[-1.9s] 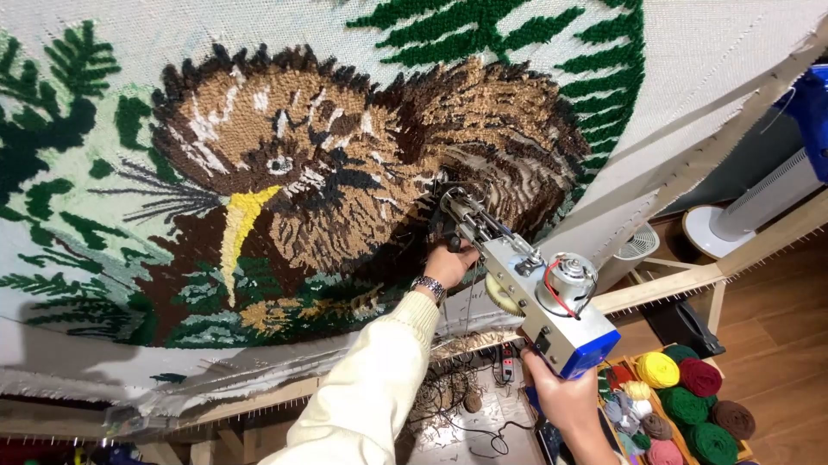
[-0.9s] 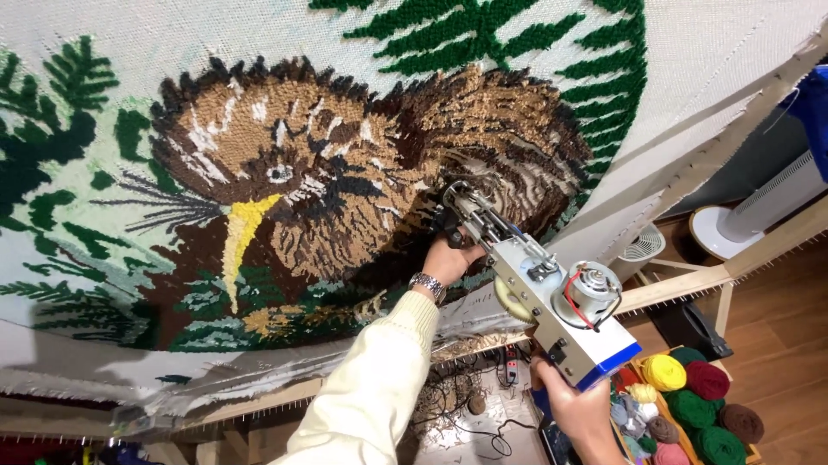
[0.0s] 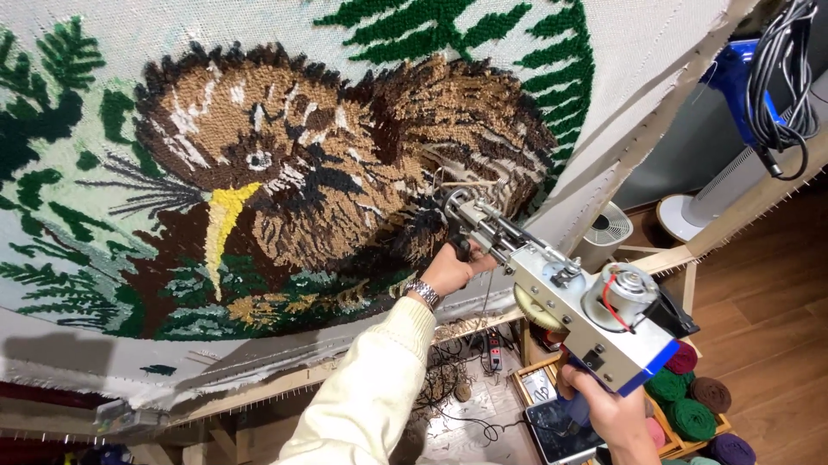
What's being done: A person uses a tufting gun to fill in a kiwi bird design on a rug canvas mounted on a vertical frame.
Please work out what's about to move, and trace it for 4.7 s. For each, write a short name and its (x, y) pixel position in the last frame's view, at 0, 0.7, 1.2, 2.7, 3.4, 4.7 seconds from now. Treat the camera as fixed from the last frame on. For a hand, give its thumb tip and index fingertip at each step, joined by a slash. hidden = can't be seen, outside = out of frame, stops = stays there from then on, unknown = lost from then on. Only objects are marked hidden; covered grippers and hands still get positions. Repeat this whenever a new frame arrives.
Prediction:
silver and blue tufting gun: (569, 294) (541, 278) (514, 260) (557, 269) (548, 287) (516, 256)
left hand: (495, 262)/(484, 260) (484, 259)/(455, 261) (464, 237)/(456, 231) (456, 256)/(480, 240) (460, 281)/(477, 254) (464, 226)/(462, 225)
right hand: (566, 366)/(568, 356) (543, 345)/(542, 337) (515, 320)/(517, 313) (561, 337)/(559, 320) (556, 357)/(554, 350) (515, 318)/(516, 310)

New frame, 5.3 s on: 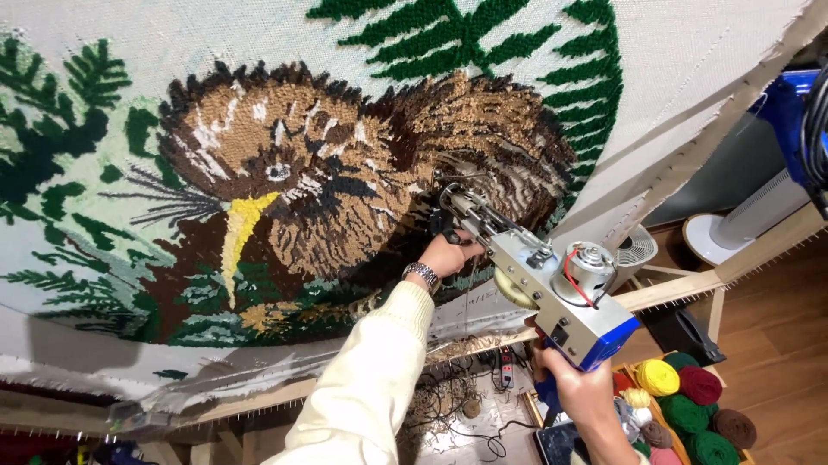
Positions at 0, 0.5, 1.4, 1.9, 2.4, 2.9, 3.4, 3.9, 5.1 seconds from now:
silver and blue tufting gun: (543, 280) (605, 319) (627, 325) (603, 323) (602, 325) (601, 321) (594, 319) (598, 323) (565, 309)
left hand: (484, 246)/(472, 238) (522, 271)/(516, 263) (446, 205)/(447, 201) (462, 275)/(464, 253) (442, 216)/(449, 216) (463, 249)/(474, 249) (503, 280)/(490, 272) (505, 277)/(502, 274) (489, 286)/(490, 269)
right hand: (541, 352)/(539, 344) (605, 401)/(608, 373) (625, 407)/(626, 376) (608, 408)/(609, 381) (608, 411)/(608, 382) (608, 409)/(608, 382) (607, 403)/(615, 368) (592, 387)/(603, 395) (559, 371)/(573, 358)

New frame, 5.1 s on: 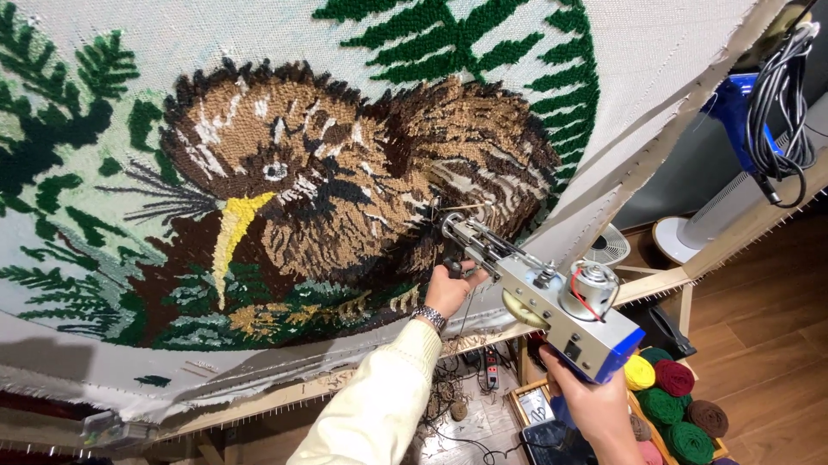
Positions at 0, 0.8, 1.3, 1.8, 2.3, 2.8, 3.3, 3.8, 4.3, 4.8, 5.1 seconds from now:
silver and blue tufting gun: (546, 300) (515, 291) (518, 289) (513, 285) (534, 281) (587, 313) (558, 308) (545, 293) (520, 288) stops
left hand: (474, 281)/(474, 265) (448, 259)/(456, 253) (442, 265)/(461, 257) (438, 261)/(465, 247) (477, 251)/(467, 243) (512, 276)/(506, 273) (498, 290)/(492, 296) (494, 284)/(489, 277) (470, 263)/(464, 259) (461, 253)/(458, 254) (464, 254)/(455, 251)
right hand: (542, 356)/(555, 344) (500, 329)/(533, 315) (504, 328)/(532, 306) (503, 327)/(527, 299) (527, 338)/(537, 330) (581, 371)/(585, 373) (561, 368)/(572, 347) (544, 349)/(556, 328) (505, 338)/(515, 333) (497, 333)/(519, 320) (499, 334)/(512, 325)

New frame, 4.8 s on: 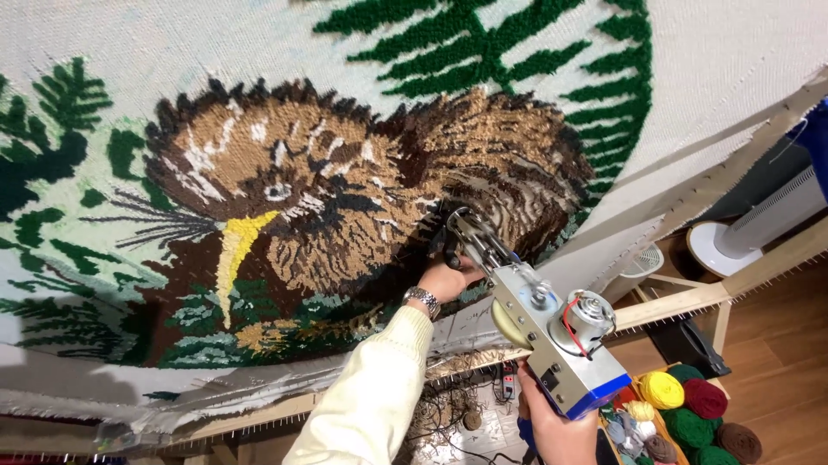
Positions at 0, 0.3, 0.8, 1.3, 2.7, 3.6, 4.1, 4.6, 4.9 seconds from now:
silver and blue tufting gun: (541, 318) (540, 314) (548, 314) (590, 340) (539, 305) (542, 306) (560, 316) (610, 346) (636, 360)
left hand: (480, 272)/(476, 271) (483, 273)/(473, 268) (483, 272)/(481, 268) (516, 296)/(507, 287) (487, 282)/(486, 284) (489, 268)/(470, 261) (496, 276)/(484, 268) (513, 307)/(512, 285) (540, 309)/(533, 302)
right hand: (521, 375)/(546, 358) (523, 374)/(537, 363) (527, 372)/(531, 372) (581, 409)/(592, 387) (550, 387)/(568, 350) (535, 367)/(551, 348) (553, 383)/(562, 374) (600, 420)/(611, 431) (621, 427)/(623, 442)

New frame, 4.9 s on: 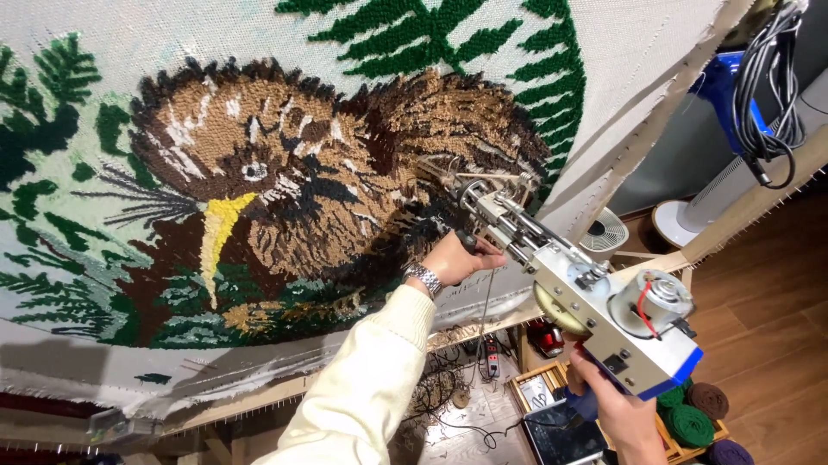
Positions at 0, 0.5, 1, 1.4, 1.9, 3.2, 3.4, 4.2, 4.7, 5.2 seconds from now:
silver and blue tufting gun: (589, 297) (563, 295) (577, 297) (581, 296) (570, 296) (572, 297) (559, 292) (527, 273) (501, 268) (506, 270)
left hand: (506, 262)/(501, 258) (498, 275)/(492, 273) (421, 191)/(430, 197) (427, 205)/(431, 202) (444, 252)/(453, 229) (488, 289)/(493, 289) (496, 288)/(492, 270) (481, 260)/(473, 252) (460, 243)/(453, 250) (465, 242)/(456, 244)
right hand: (575, 353)/(578, 366) (559, 357)/(568, 341) (576, 356)/(581, 341) (578, 355)/(584, 343) (569, 358)/(575, 348) (573, 360)/(575, 349) (559, 351)/(561, 344) (523, 335)/(534, 322) (495, 327)/(512, 305) (507, 339)/(525, 316)

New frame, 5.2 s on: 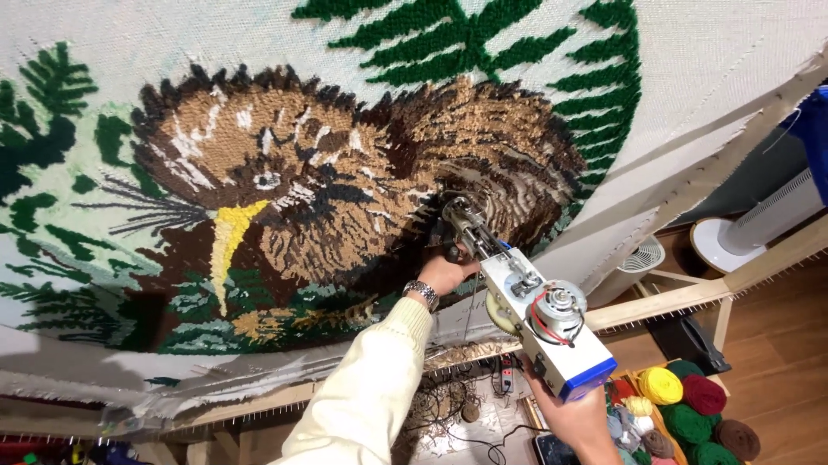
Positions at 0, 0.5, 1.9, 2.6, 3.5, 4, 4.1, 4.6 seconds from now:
silver and blue tufting gun: (527, 300) (526, 302) (566, 324) (537, 296) (537, 295) (605, 327) (617, 335) (529, 340)
left hand: (483, 264)/(474, 264) (485, 260)/(478, 257) (508, 307)/(505, 294) (486, 265)/(480, 259) (490, 261)/(483, 258) (516, 292)/(517, 286) (520, 298)/(521, 291) (441, 329)/(452, 311)
right hand: (525, 379)/(545, 352) (526, 382)/(546, 350) (567, 395)/(587, 359) (531, 368)/(547, 344) (539, 373)/(560, 356) (604, 396)/(608, 388) (611, 407)/(619, 395) outside/(555, 401)

